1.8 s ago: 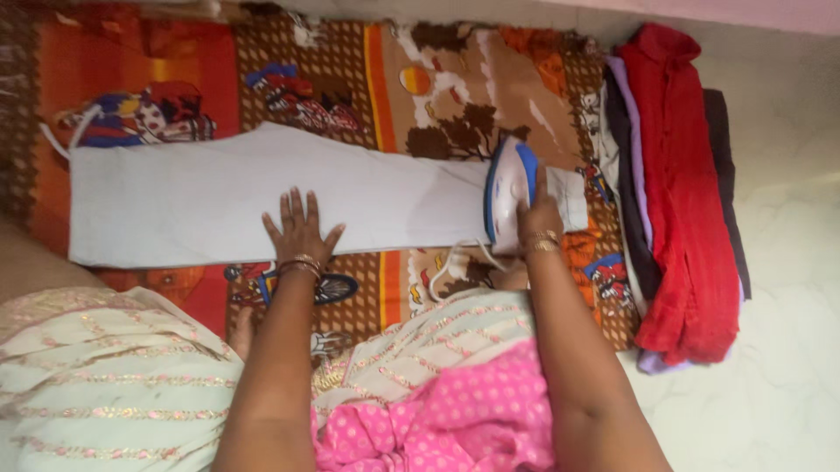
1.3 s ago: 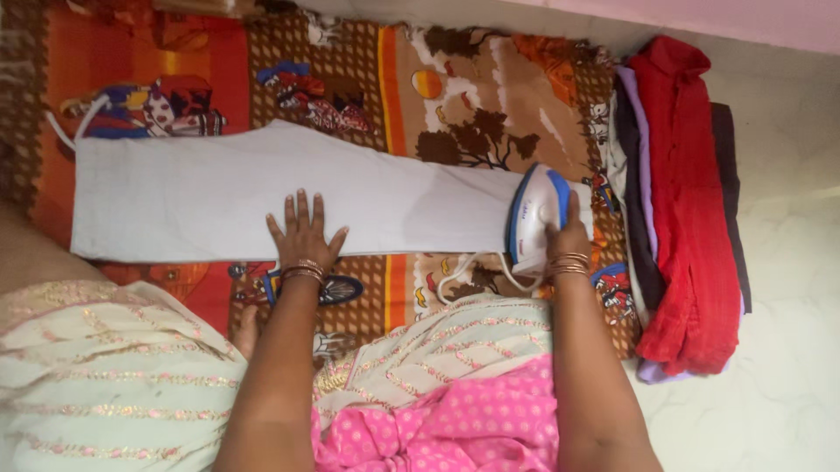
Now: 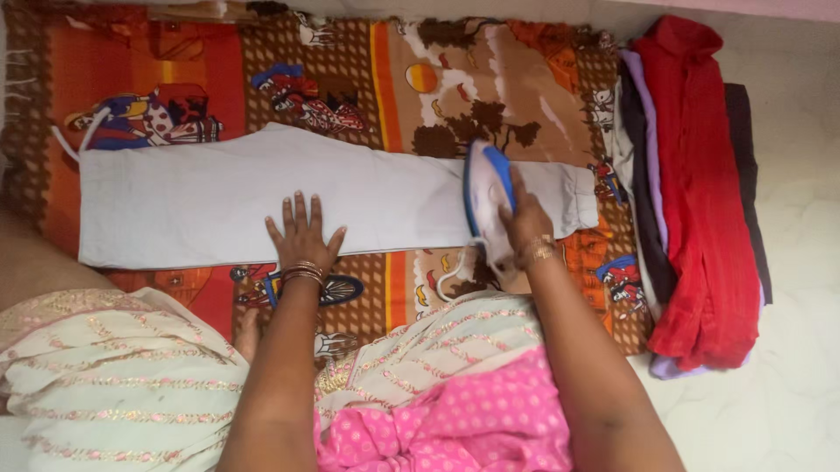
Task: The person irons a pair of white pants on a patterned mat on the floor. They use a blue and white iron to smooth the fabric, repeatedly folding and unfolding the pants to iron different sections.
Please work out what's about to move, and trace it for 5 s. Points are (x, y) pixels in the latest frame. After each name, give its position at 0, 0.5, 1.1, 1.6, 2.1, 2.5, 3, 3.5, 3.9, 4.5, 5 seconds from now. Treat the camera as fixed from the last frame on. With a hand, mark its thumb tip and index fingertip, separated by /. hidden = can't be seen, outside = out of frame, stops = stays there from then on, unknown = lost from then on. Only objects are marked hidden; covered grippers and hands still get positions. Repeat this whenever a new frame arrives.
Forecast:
blue and white iron: (490, 199) (515, 194) (556, 192) (494, 187) (425, 212) (537, 184) (465, 200) (454, 215) (544, 199) (644, 262) (643, 279)
left hand: (342, 228)/(313, 196) (336, 232)/(310, 200) (335, 230)/(309, 201) (334, 232)/(307, 202) (333, 232)/(306, 203) (334, 233)/(307, 204) (334, 232)/(308, 204) (341, 244)/(321, 209) (346, 252)/(325, 215) stops
right hand: (500, 207)/(515, 166) (526, 203)/(547, 160) (567, 201)/(598, 161) (510, 196)/(521, 154) (452, 227)/(446, 190) (544, 190)/(572, 153) (487, 208)/(485, 165) (480, 232)/(476, 191) (554, 212)/(587, 174) (622, 285)/(658, 263) (625, 309)/(650, 305)

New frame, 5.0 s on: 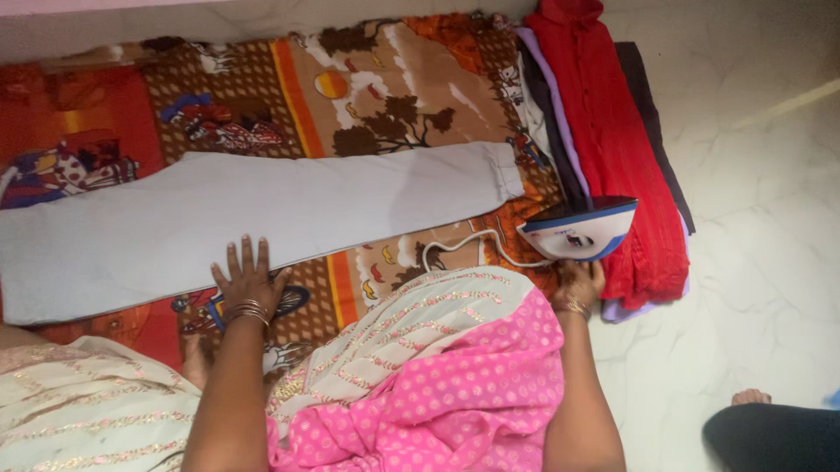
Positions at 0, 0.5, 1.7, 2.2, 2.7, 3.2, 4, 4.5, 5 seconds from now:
blue and white iron: (580, 231) (591, 217) stops
white pants: (255, 215) (262, 217) (274, 212) (271, 205) (289, 147) (290, 204) (290, 205) (279, 203) (279, 203)
left hand: (290, 269)/(263, 238) (281, 271)/(255, 239) (68, 218)/(61, 203) (55, 223)/(51, 211) (29, 251)/(47, 232) (126, 291)/(119, 264) (132, 300)/(129, 278) (296, 226)/(273, 194) (301, 242)/(269, 215)
right hand: (567, 263)/(589, 254) (482, 150)/(486, 144) (494, 164)/(486, 141) (496, 151)/(496, 133) (543, 119)/(542, 121) (522, 142)/(529, 132) (534, 154)/(536, 143) (459, 154)/(495, 144) (498, 132)/(511, 110)

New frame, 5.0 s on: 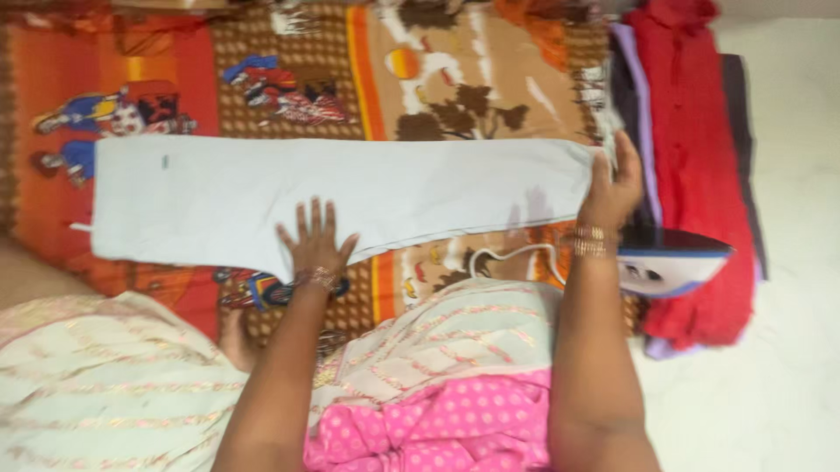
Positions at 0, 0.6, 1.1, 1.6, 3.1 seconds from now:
blue and white iron: (667, 261) (651, 247) (566, 180) stops
right hand: (598, 157)/(619, 135) (641, 258)/(659, 250) (574, 175)/(595, 169) (568, 184)/(598, 147) (574, 185)/(604, 146)

